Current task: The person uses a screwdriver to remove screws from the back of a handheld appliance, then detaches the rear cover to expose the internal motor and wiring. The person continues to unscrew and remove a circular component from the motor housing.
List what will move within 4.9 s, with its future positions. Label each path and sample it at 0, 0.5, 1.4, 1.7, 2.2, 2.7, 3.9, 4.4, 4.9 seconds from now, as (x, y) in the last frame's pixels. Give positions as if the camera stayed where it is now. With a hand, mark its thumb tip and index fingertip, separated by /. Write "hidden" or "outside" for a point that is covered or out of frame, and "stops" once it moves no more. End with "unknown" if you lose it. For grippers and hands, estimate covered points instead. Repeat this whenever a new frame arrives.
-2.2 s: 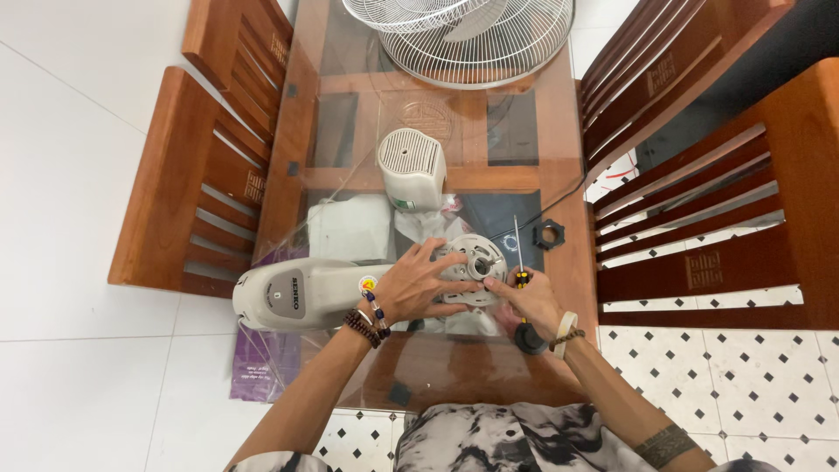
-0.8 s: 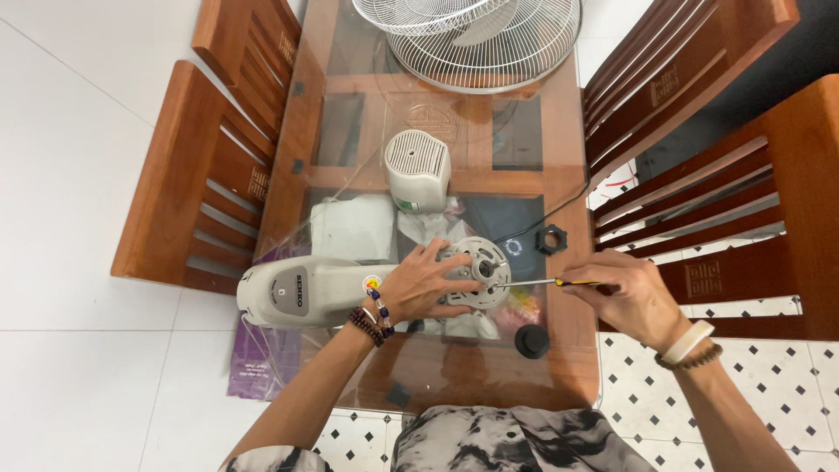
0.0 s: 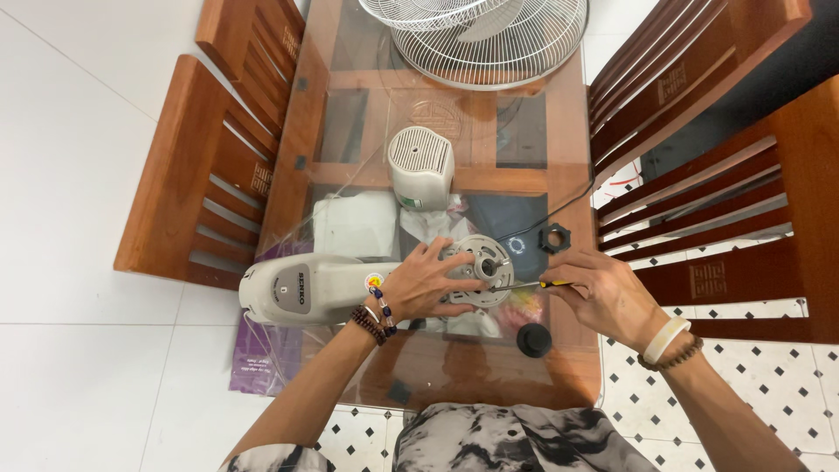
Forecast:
yellow and black screwdriver: (543, 285) (547, 283) (559, 277) (527, 284) (522, 283) (522, 274) (579, 276) (555, 278) (543, 274)
right hand: (554, 290)/(546, 277) (557, 290)/(552, 279) (554, 291)/(554, 286) (501, 290)/(500, 281) (494, 288)/(494, 287) (492, 285)/(500, 286) (594, 288)/(584, 269) (571, 287)/(563, 275) (563, 285)/(548, 272)

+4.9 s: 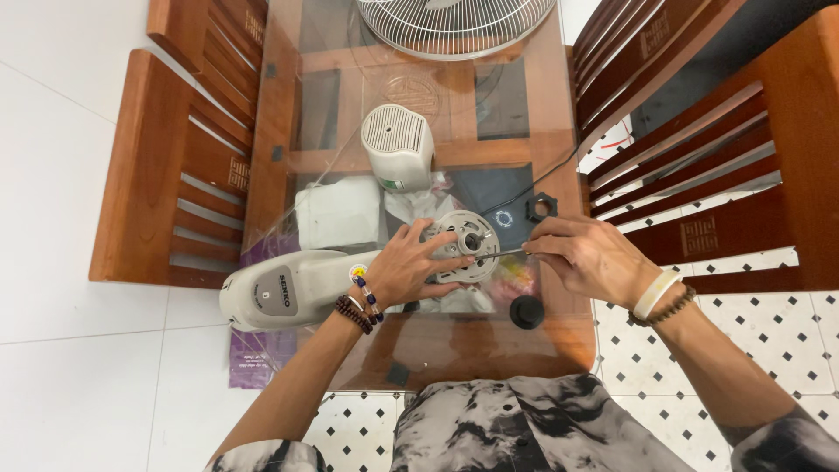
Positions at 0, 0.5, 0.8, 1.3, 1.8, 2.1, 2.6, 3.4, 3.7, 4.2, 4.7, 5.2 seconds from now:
yellow and black screwdriver: (526, 250) (508, 242) (506, 243) (507, 245) (509, 251) (509, 251) (506, 251) (508, 246) (504, 251) (508, 245) (520, 241) (520, 238)
left hand: (456, 288)/(470, 262) (459, 287)/(471, 262) (461, 288)/(454, 252) (461, 289)/(453, 253) (460, 288)/(448, 253) (464, 288)/(450, 224) (465, 289)/(440, 215) stops
right hand: (547, 261)/(530, 248) (515, 258)/(512, 231) (510, 252)/(509, 228) (505, 260)/(505, 232) (514, 260)/(511, 243) (524, 262)/(509, 243) (511, 265)/(499, 232) (541, 257)/(526, 235) (521, 256)/(511, 242) (519, 264)/(519, 242) (538, 247)/(538, 237) (546, 244)/(539, 221)

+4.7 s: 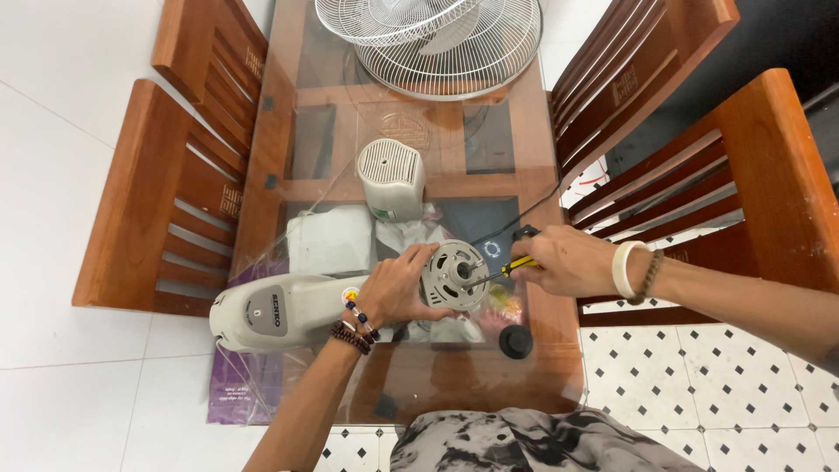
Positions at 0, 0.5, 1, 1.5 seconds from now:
yellow and black screwdriver: (507, 269) (507, 266) (505, 281) (498, 284)
right hand: (524, 274)/(524, 265) (532, 271)/(525, 250) (506, 277)/(524, 285) (524, 287)/(526, 272)

